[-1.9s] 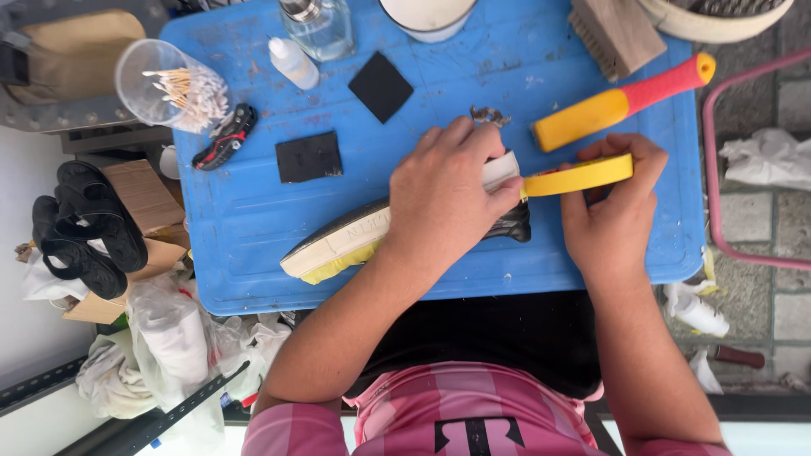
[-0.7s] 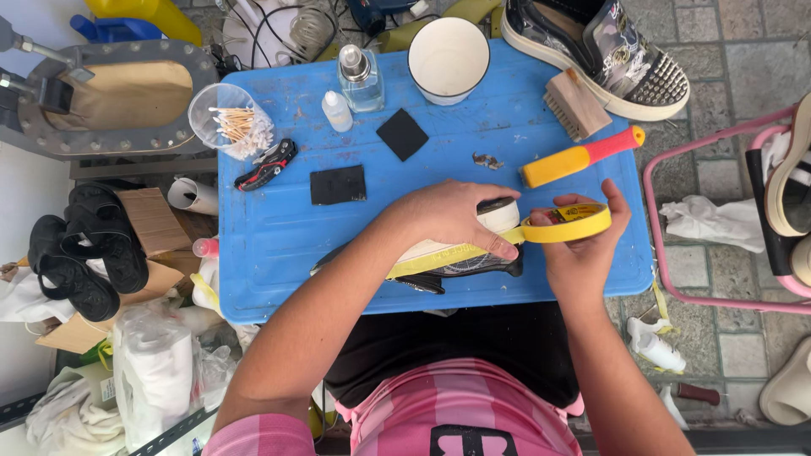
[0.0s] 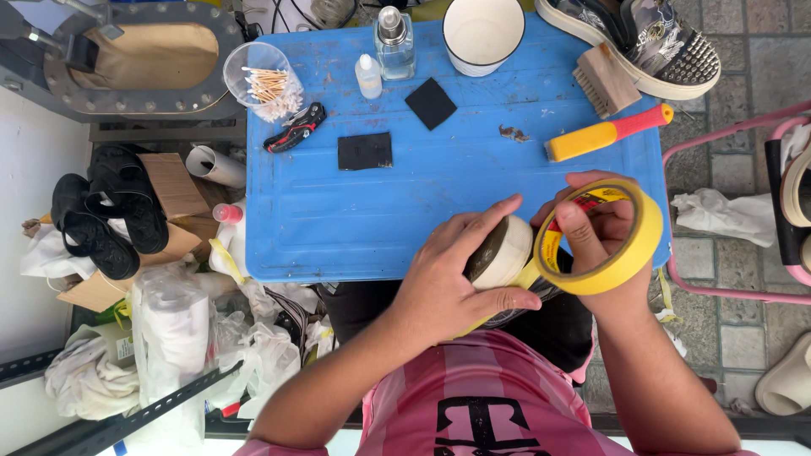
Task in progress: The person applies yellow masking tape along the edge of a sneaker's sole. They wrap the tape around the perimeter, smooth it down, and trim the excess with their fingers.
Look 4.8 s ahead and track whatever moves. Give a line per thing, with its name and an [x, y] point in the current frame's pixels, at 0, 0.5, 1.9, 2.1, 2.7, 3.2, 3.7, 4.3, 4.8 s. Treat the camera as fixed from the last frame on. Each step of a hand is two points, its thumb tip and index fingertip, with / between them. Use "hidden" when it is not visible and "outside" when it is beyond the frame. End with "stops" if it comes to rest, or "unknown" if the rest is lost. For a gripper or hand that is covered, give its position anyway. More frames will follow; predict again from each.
black sneaker with white sole: [501, 266] [504, 277] stops
yellow masking tape roll: [598, 236] [567, 249] [558, 241] [560, 241] [558, 233] [551, 232] [552, 229] [560, 226] [559, 223]
left hand: [538, 310]/[513, 198] [528, 313]/[502, 232] [518, 281]/[504, 238] [497, 281]/[503, 244] [505, 294]/[500, 240] [502, 306]/[506, 251] stops
right hand: [561, 212]/[573, 185] [541, 219]/[546, 197] [539, 212]/[543, 195] [539, 212]/[542, 196] [535, 206]/[538, 190] [530, 206]/[530, 191] [533, 202]/[535, 189] [545, 197]/[549, 185] [542, 195]/[545, 183]

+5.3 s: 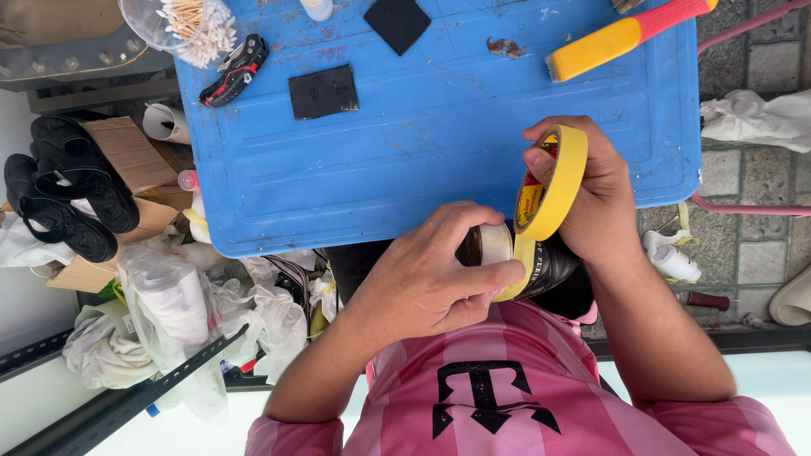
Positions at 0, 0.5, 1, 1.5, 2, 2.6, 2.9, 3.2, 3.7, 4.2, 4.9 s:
black sneaker with white sole: [504, 260] [495, 262] [457, 300] [440, 323] [443, 320] [442, 322] [443, 322] [438, 325] stops
yellow masking tape roll: [551, 182] [543, 182] [514, 247] [531, 324] [536, 309] [530, 303] [525, 303] [522, 300] [519, 295] [515, 295] [514, 288]
left hand: [485, 294]/[517, 275] [495, 287]/[469, 212] [460, 345]/[467, 255] [438, 371]/[465, 298] [446, 353]/[459, 300] [465, 350]/[458, 297] [454, 334]/[457, 300] [434, 330]/[452, 298] [439, 335]/[445, 309] [454, 349]/[440, 310] [453, 351]/[437, 312]
right hand: [530, 154]/[531, 139] [522, 157]/[523, 142] [518, 227]/[510, 210] [536, 301]/[532, 293] [530, 278]/[547, 281] [523, 272]/[540, 274] [518, 275]/[539, 276] [512, 270]/[535, 273] [511, 268]/[535, 269] [509, 270]/[530, 268] [518, 275]/[528, 266]

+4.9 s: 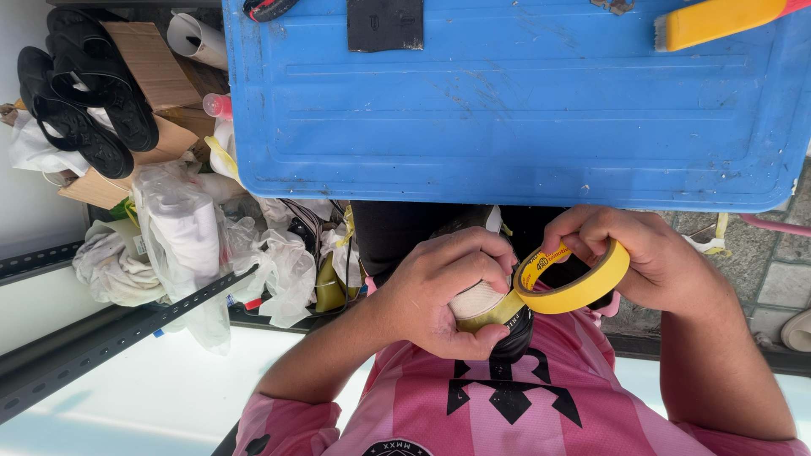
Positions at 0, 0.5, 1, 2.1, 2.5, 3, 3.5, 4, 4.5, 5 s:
black sneaker with white sole: [488, 301] [489, 301] [481, 290] [463, 287] [470, 291] [458, 306] [547, 75] [571, 6] [562, 18] [558, 24]
yellow masking tape roll: [572, 272] [568, 271] [560, 268] [534, 279] [540, 280] [578, 273] [572, 115] [535, 150] [548, 159] [558, 158]
left hand: [502, 330]/[495, 287] [498, 327]/[498, 286] [498, 330]/[470, 308] [472, 376]/[453, 275] [484, 378]/[465, 257] [441, 387]/[439, 248] [500, 197]/[454, 98] [496, 177]/[479, 87] [461, 168]/[472, 103] [451, 155]/[469, 110]
right hand: [577, 259]/[594, 251] [571, 257]/[592, 247] [562, 246]/[587, 244] [511, 257]/[516, 241] [503, 263]/[503, 250] [542, 216]/[543, 220] [559, 47]/[582, 52] [505, 120]/[546, 75] [537, 110]/[576, 92] [548, 106]/[589, 95]

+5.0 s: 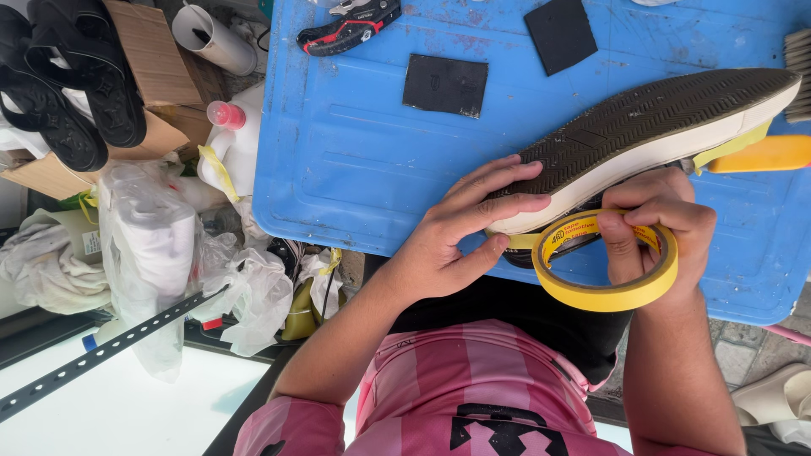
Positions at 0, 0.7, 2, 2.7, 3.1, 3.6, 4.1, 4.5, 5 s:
black sneaker with white sole: [634, 146] [632, 149] [631, 158] [645, 165] [643, 154] [641, 157] [645, 159] [655, 167] [658, 166]
yellow masking tape roll: [604, 260] [598, 258] [630, 230] [627, 247] [637, 233] [646, 222] [655, 229] [679, 284] [682, 284]
left hand: [504, 239]/[537, 206] [526, 251]/[536, 202] [523, 236]/[524, 208] [550, 248]/[533, 204] [545, 239]/[527, 203] [542, 234]/[531, 208] [530, 255]/[539, 215] [564, 271]/[561, 222] [560, 266]/[556, 221]
right hand: [600, 208]/[646, 211] [595, 202]/[645, 210] [644, 181]/[684, 191] [617, 210]/[671, 199] [650, 186]/[690, 193] [667, 184]/[690, 194] [676, 190]/[703, 197] [704, 233]/[738, 241] [710, 236]/[738, 244]

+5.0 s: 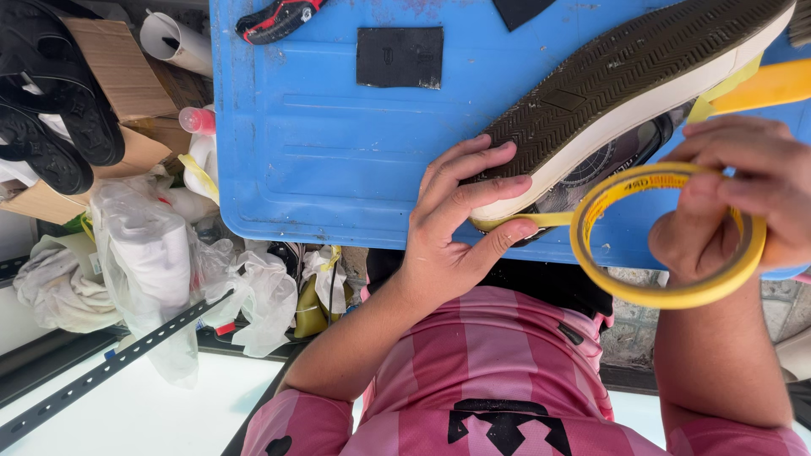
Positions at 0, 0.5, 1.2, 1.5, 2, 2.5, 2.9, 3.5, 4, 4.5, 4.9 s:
black sneaker with white sole: [627, 108] [628, 104] [619, 104] [619, 104] [626, 111] [624, 113] [629, 115] [630, 118] [621, 117] [622, 116] [607, 118]
yellow masking tape roll: [668, 236] [679, 225] [677, 187] [672, 184] [673, 185] [668, 186] [666, 188] [648, 204] [662, 184] [663, 176] [634, 183]
left hand: [536, 231]/[523, 183] [543, 236]/[519, 177] [543, 231]/[521, 186] [527, 226]/[513, 187] [533, 220]/[521, 194] [523, 213]/[510, 190] [506, 209]/[509, 187] [526, 210]/[510, 189] [518, 207]/[505, 182] [535, 201]/[507, 178] [501, 189]/[483, 163]
right hand: [693, 178]/[725, 184] [705, 162]/[731, 163] [703, 131]/[728, 150] [698, 129]/[726, 145] [694, 130]/[732, 139] [704, 128]/[728, 145] [701, 132]/[722, 145] [644, 155]/[705, 138] [687, 135]/[711, 136] [690, 118]/[715, 132] [648, 131]/[692, 143]

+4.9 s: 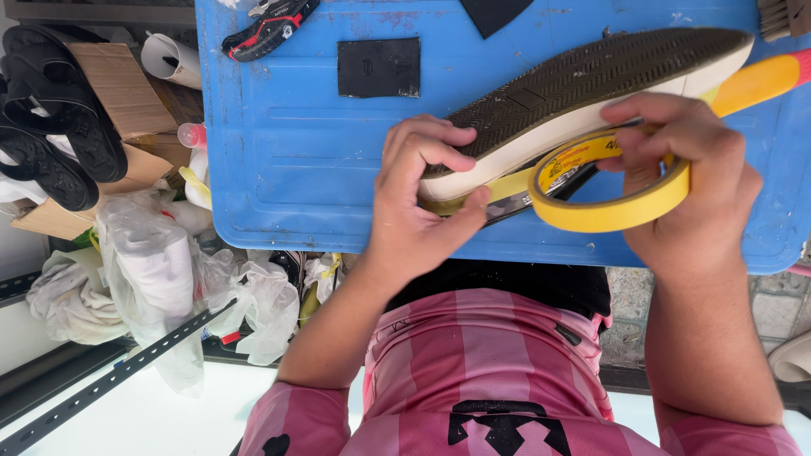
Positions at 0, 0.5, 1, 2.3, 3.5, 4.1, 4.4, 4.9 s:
black sneaker with white sole: [580, 117] [524, 139] [515, 144] [523, 143] [530, 139] stops
yellow masking tape roll: [610, 179] [542, 217] [536, 227] [517, 225] [517, 228] [570, 216] [557, 222] [554, 227]
left hand: [483, 189]/[463, 164] [428, 184]/[415, 150] [436, 198]/[400, 156] [441, 201]/[397, 161] [462, 191]/[404, 156] [465, 190]/[408, 163] [479, 204]/[433, 154] [478, 196]/[435, 157]
right hand: [620, 128]/[661, 138] [535, 192]/[576, 199] [563, 299]/[576, 225] [504, 287]/[561, 235] [495, 288]/[559, 240] [540, 265]/[618, 233] [516, 271]/[604, 246] [503, 271]/[601, 263]

